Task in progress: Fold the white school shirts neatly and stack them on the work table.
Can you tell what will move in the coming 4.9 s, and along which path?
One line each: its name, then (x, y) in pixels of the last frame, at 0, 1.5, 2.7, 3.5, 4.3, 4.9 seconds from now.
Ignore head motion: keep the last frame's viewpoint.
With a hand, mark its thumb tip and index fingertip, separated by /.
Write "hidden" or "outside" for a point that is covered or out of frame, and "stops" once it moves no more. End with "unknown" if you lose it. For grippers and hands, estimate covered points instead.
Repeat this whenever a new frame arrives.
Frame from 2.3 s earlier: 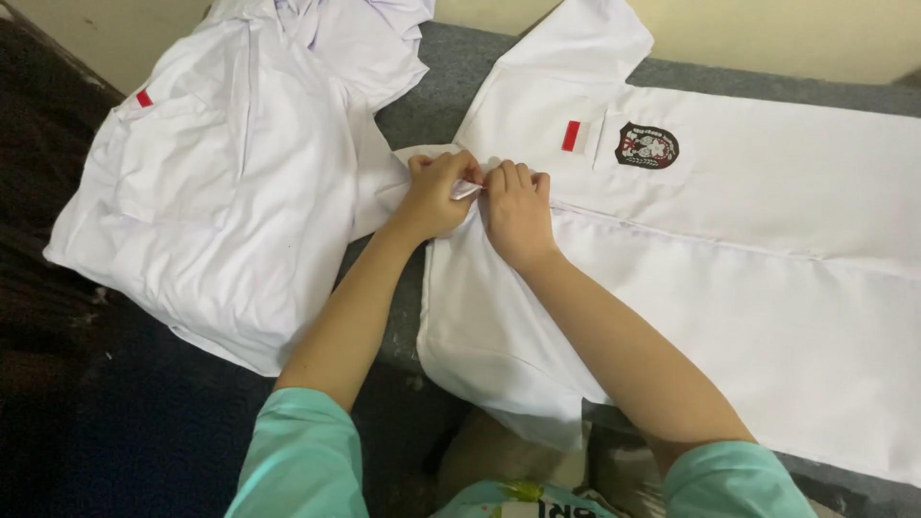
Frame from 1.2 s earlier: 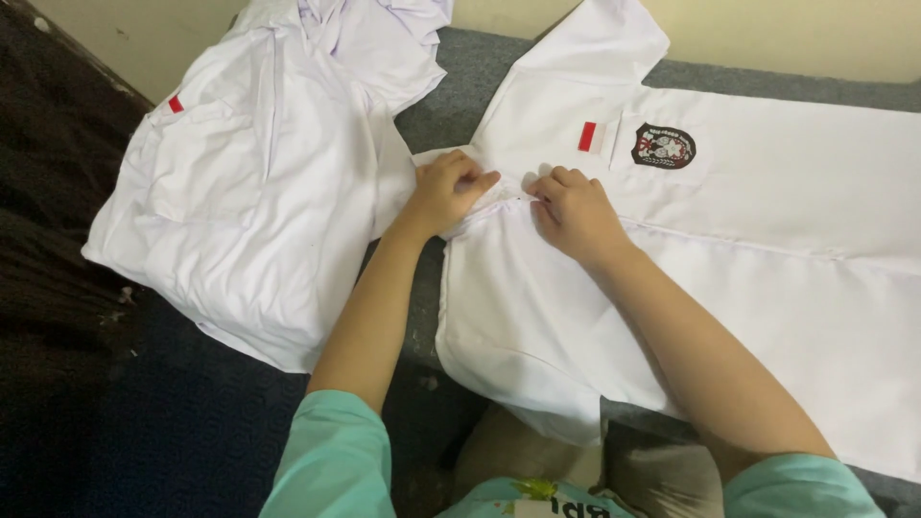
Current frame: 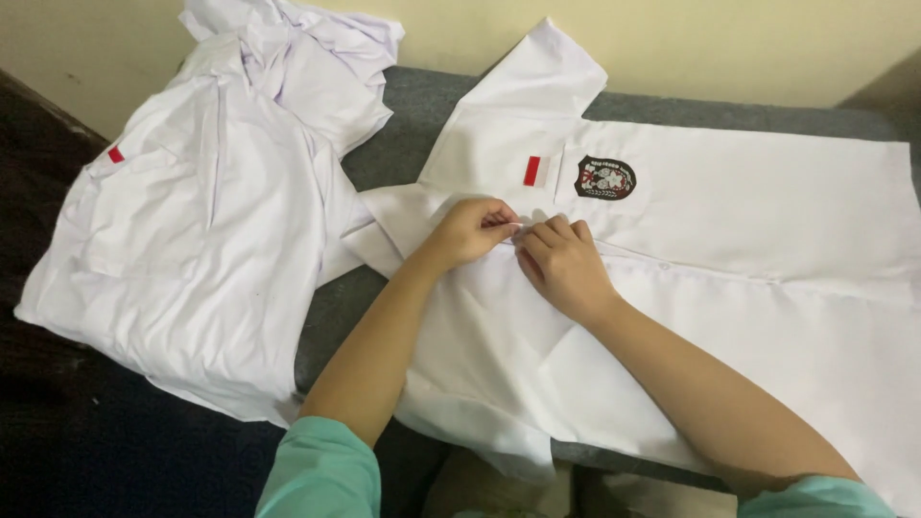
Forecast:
left hand: (517, 233)/(519, 225) (520, 234)/(521, 228) (518, 246)/(516, 238) (548, 252)/(557, 230) (578, 243)/(583, 233) (580, 243)/(584, 236)
right hand: (522, 253)/(523, 248) (526, 239)/(533, 244) (528, 237)/(531, 240) (599, 272)/(596, 262) (589, 268)/(587, 260) (590, 251)/(595, 253)

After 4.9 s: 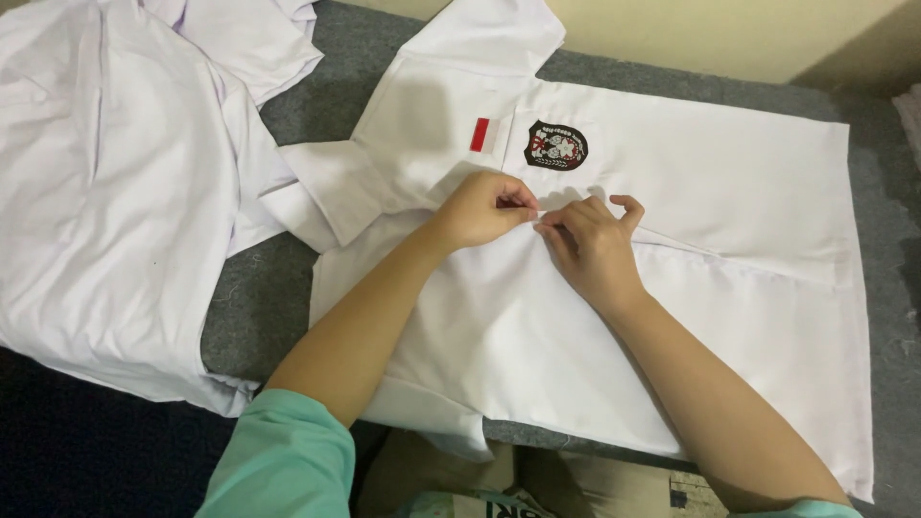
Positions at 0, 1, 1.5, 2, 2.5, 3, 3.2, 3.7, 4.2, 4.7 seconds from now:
white school shirt with crest badge: (573, 230) (575, 233) (571, 234) (569, 231) (570, 232) (564, 236) (555, 233) stops
left hand: (533, 217)/(538, 210) (527, 232)/(530, 220) (526, 221)/(530, 213) (524, 225)/(524, 220) (534, 235)/(534, 227) (553, 242)/(550, 220) (595, 234)/(599, 228) (586, 220)/(596, 214) stops
right hand: (544, 226)/(548, 228) (545, 220)/(549, 225) (542, 220)/(546, 224) (542, 217)/(539, 222) (601, 243)/(597, 234) (615, 272)/(617, 262) (601, 253)/(603, 245) (595, 247)/(590, 238) (599, 249)/(600, 238) (605, 238)/(608, 239)

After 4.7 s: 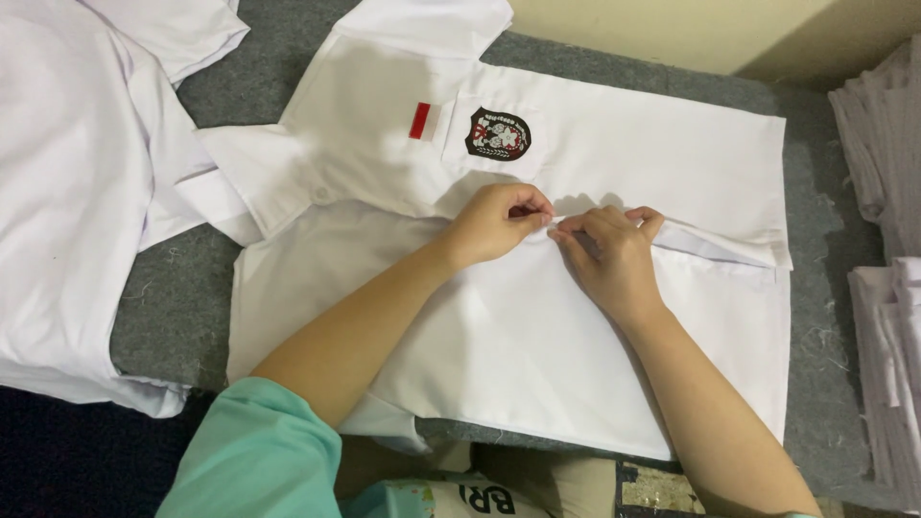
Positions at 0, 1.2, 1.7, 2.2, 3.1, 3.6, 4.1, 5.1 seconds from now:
left hand: (547, 220)/(551, 215) (542, 235)/(543, 230) (555, 229)/(555, 226) (626, 236)/(633, 228) (626, 232)/(639, 224) (635, 232)/(638, 229) (633, 232)/(637, 229) (634, 243)/(630, 236)
right hand: (560, 235)/(563, 235) (565, 229)/(562, 233) (639, 253)/(639, 241) (660, 266)/(658, 252) (635, 262)/(636, 253) (639, 251)/(646, 246) (640, 244)/(648, 246) (646, 238)/(653, 249)

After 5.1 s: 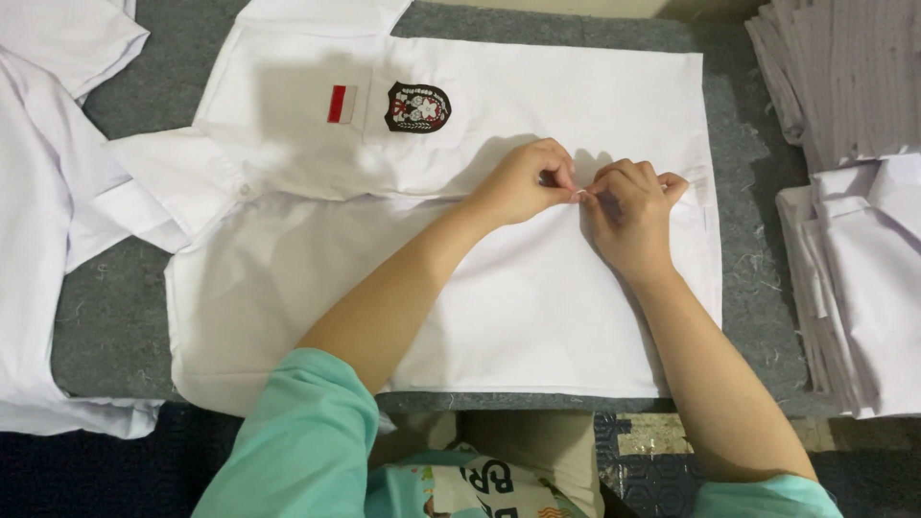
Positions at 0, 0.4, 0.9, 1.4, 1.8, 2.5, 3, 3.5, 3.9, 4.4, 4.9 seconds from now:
white school shirt with crest badge: (439, 200) (437, 197) (445, 201) (449, 213) (462, 217) (464, 232) (467, 246) (465, 252) (461, 253) (463, 241) (466, 262)
left hand: (573, 196)/(568, 190) (576, 199)/(578, 180) (586, 219)/(595, 194) (578, 255)/(587, 191) (323, 260)/(303, 221) (431, 266)/(419, 231) (315, 284)/(304, 246) (385, 334)/(364, 286) (258, 332)/(193, 307) (201, 279)/(199, 295) (209, 357)/(220, 373)
right hand: (582, 190)/(590, 199) (582, 195)/(595, 192) (689, 217)/(691, 208) (689, 227)/(709, 234) (698, 227)/(704, 244) (463, 305)/(472, 262) (682, 305)/(705, 277) (493, 337)/(519, 288) (723, 371)/(717, 337) (735, 327)/(731, 332) (718, 395)/(722, 410)

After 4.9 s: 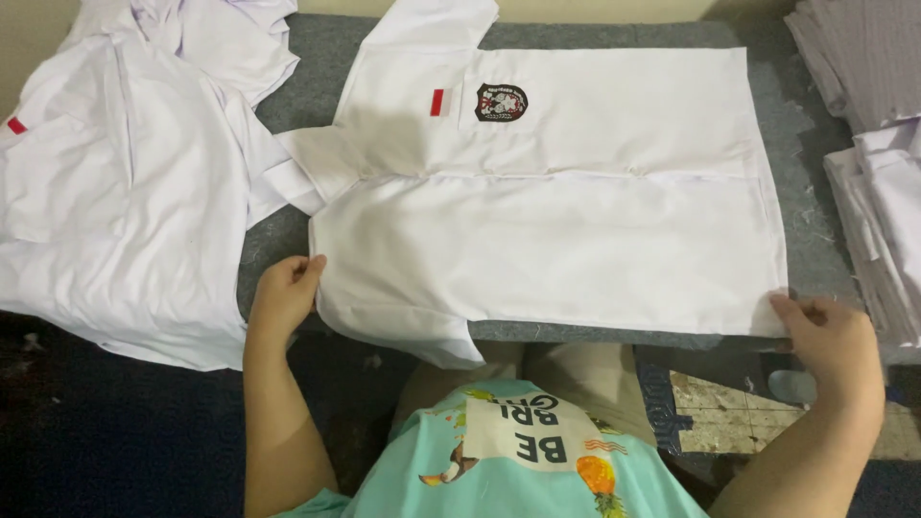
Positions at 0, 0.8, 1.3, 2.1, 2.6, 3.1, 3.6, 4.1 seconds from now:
white school shirt with crest badge: (532, 176) (517, 181) (533, 171) (529, 182) (523, 169) (527, 133) (499, 183) (473, 216)
left hand: (320, 257)/(324, 278) (309, 273)/(289, 273) (361, 100)/(324, 98) (363, 48)/(353, 54) (361, 65)/(337, 64) (343, 179)/(329, 211) (259, 147)/(236, 144) (268, 150)/(251, 171)
right hand: (778, 299)/(784, 320) (792, 317)/(798, 318) (775, 130)/(776, 148) (735, 47)/(751, 68) (742, 59)/(754, 80) (732, 112)/(760, 121) (722, 255)/(748, 281) (644, 140)/(668, 131)

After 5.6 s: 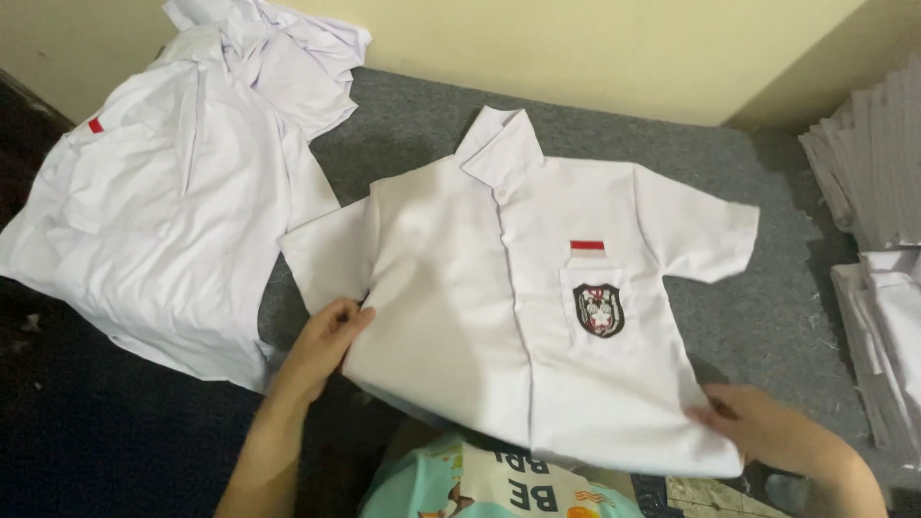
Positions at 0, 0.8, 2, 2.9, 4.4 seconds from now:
white school shirt with crest badge: (522, 342) (529, 347) (547, 307) (552, 306) (541, 310)
left hand: (369, 313)/(354, 329) (348, 183)/(343, 178) (497, 117)/(479, 73) (361, 186)/(352, 197) (514, 184)/(502, 160)
right hand: (690, 408)/(681, 425) (801, 263)/(815, 289) (703, 153)/(739, 128) (795, 275)/(810, 283) (689, 197)/(692, 180)

